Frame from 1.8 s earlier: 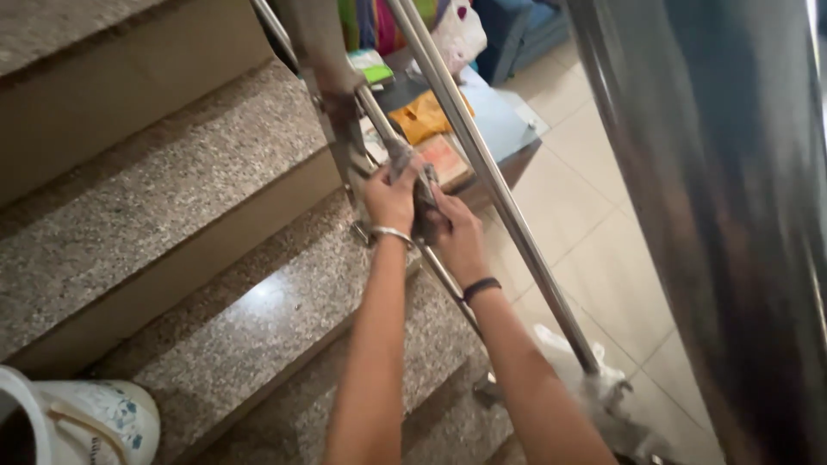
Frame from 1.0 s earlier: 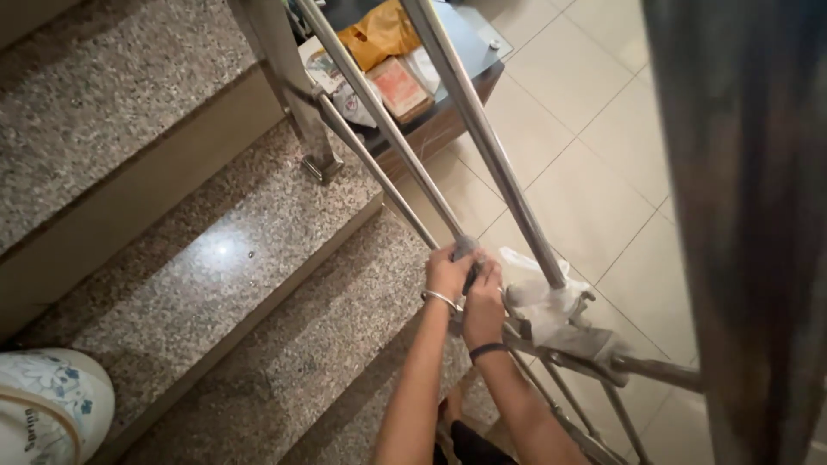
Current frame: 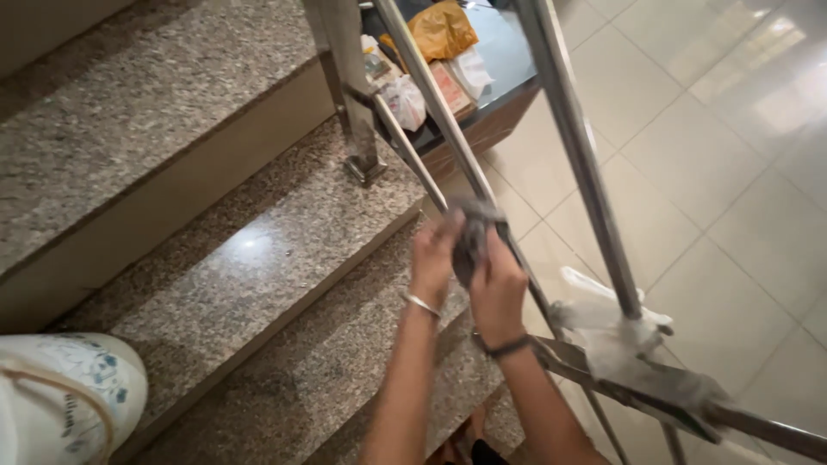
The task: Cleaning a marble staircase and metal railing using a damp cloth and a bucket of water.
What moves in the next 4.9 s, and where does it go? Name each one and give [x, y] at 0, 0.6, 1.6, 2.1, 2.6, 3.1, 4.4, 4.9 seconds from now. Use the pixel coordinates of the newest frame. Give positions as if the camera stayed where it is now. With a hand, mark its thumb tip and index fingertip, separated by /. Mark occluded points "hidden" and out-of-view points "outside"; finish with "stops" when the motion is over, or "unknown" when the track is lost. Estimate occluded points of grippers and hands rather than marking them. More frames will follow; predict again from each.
grey cleaning cloth: [470, 232] [374, 104] [505, 274] [377, 101] [444, 202] [486, 259] [362, 289] [173, 166]
left hand: [461, 216]/[467, 215] [385, 119]/[388, 88] [516, 287]/[530, 270] [392, 115]/[375, 113] [469, 204]/[463, 206] [507, 259]/[511, 264] [350, 294]/[341, 290] [133, 177]/[104, 165]
right hand: [487, 253]/[490, 230] [394, 127]/[392, 118] [518, 289]/[520, 287] [411, 116]/[410, 113] [470, 207]/[471, 195] [507, 263]/[514, 243] [380, 276]/[380, 263] [171, 95]/[180, 70]

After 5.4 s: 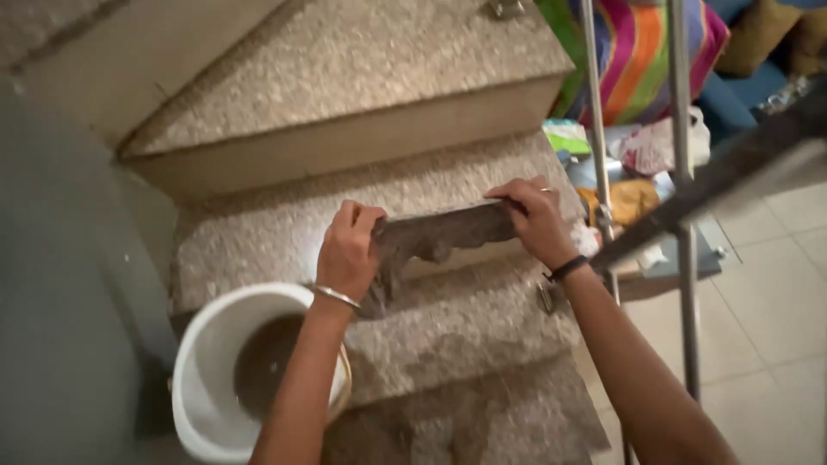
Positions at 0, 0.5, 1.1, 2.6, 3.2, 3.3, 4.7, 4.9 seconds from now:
grey cleaning cloth: [437, 238] [420, 251] [493, 231] [281, 226] [237, 263] [245, 277] [468, 223] [417, 211]
left hand: [374, 236]/[382, 216] [421, 298]/[408, 287] [503, 265]/[468, 229] [282, 251]/[247, 227] [261, 291]/[232, 287] [272, 303]/[246, 296] [456, 248]/[444, 220] [406, 234]/[393, 209]
right hand: [507, 202]/[491, 189] [492, 276]/[491, 259] [503, 236]/[516, 205] [302, 234]/[311, 197] [279, 276]/[256, 263] [290, 290]/[269, 268] [492, 242]/[502, 207] [440, 222]/[444, 189]

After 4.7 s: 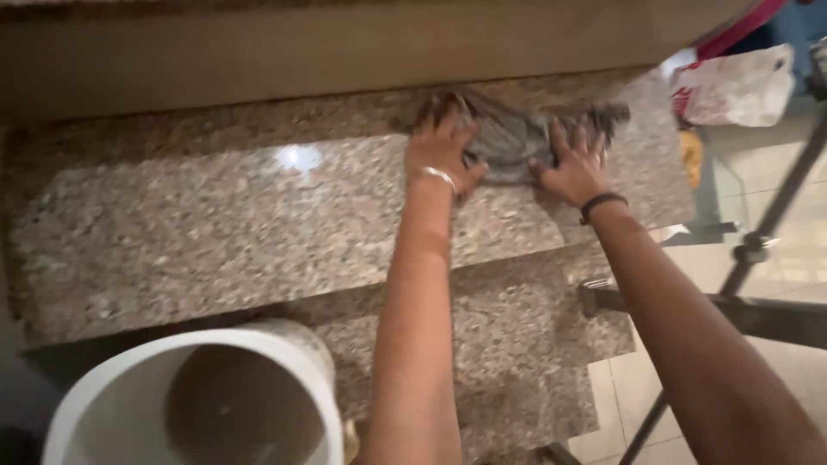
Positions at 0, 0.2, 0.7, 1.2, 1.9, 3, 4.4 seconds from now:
grey cleaning cloth: [508, 136] [430, 100] [135, 12] outside [280, 180] [524, 118] [171, 229]
left hand: [485, 172]/[476, 125] [419, 137]/[405, 90] [179, 58]/[122, 28] outside [316, 215]/[306, 212] [537, 167]/[506, 121] [202, 272]/[203, 225]
right hand: [529, 170]/[556, 121] [467, 125]/[484, 74] [229, 74]/[231, 0] outside [340, 212]/[319, 180] [528, 147]/[555, 115] [232, 248]/[252, 225]

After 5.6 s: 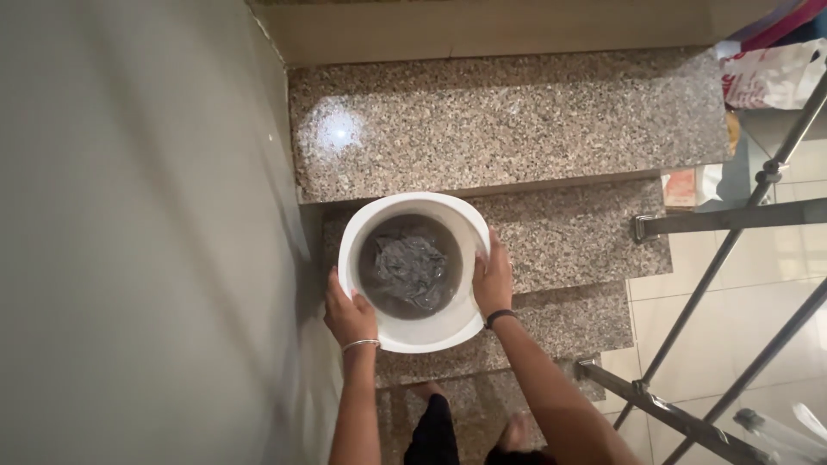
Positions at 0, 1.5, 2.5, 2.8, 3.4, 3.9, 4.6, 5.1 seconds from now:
grey cleaning cloth: [410, 267] [410, 267] [410, 267] [410, 267] [410, 267] [410, 267] [386, 321] [366, 315]
white plastic bucket: [415, 271] [427, 285] [419, 367] [424, 382] [421, 368] [413, 365] [392, 330] [392, 330]
left hand: [354, 292]/[332, 267] [354, 304]/[335, 278] [358, 395]/[342, 377] [360, 394]/[346, 374] [363, 389]/[348, 369] [358, 387]/[342, 368] [425, 356]/[404, 339] [430, 338]/[416, 320]
right hand: [478, 254]/[493, 226] [504, 272]/[505, 261] [477, 355]/[484, 349] [483, 364]/[491, 360] [480, 356]/[488, 350] [473, 348]/[478, 341] [416, 339]/[403, 334] [407, 309]/[402, 307]

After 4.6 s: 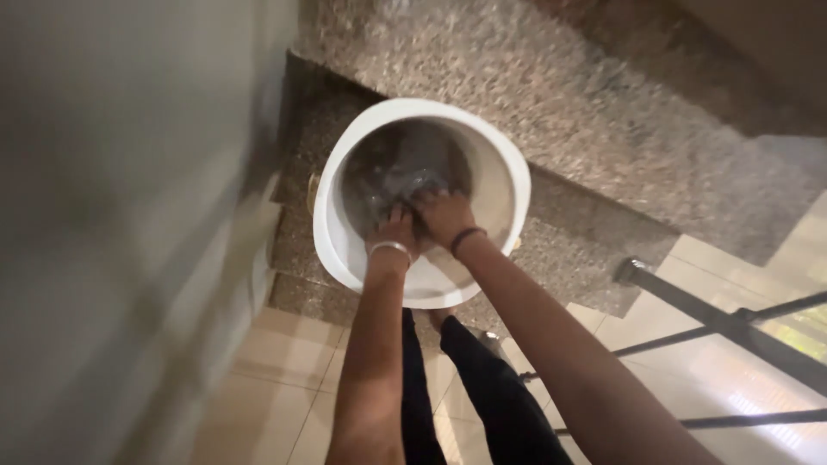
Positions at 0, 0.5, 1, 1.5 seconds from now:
grey cleaning cloth: [411, 187] [408, 179] [407, 198] [402, 209]
left hand: [422, 238]/[405, 208] [442, 226]/[435, 195] [401, 212]/[394, 193] [388, 221]/[393, 212]
right hand: [422, 215]/[409, 202] [441, 181]/[434, 174] [418, 225]/[427, 221] [418, 233]/[424, 228]

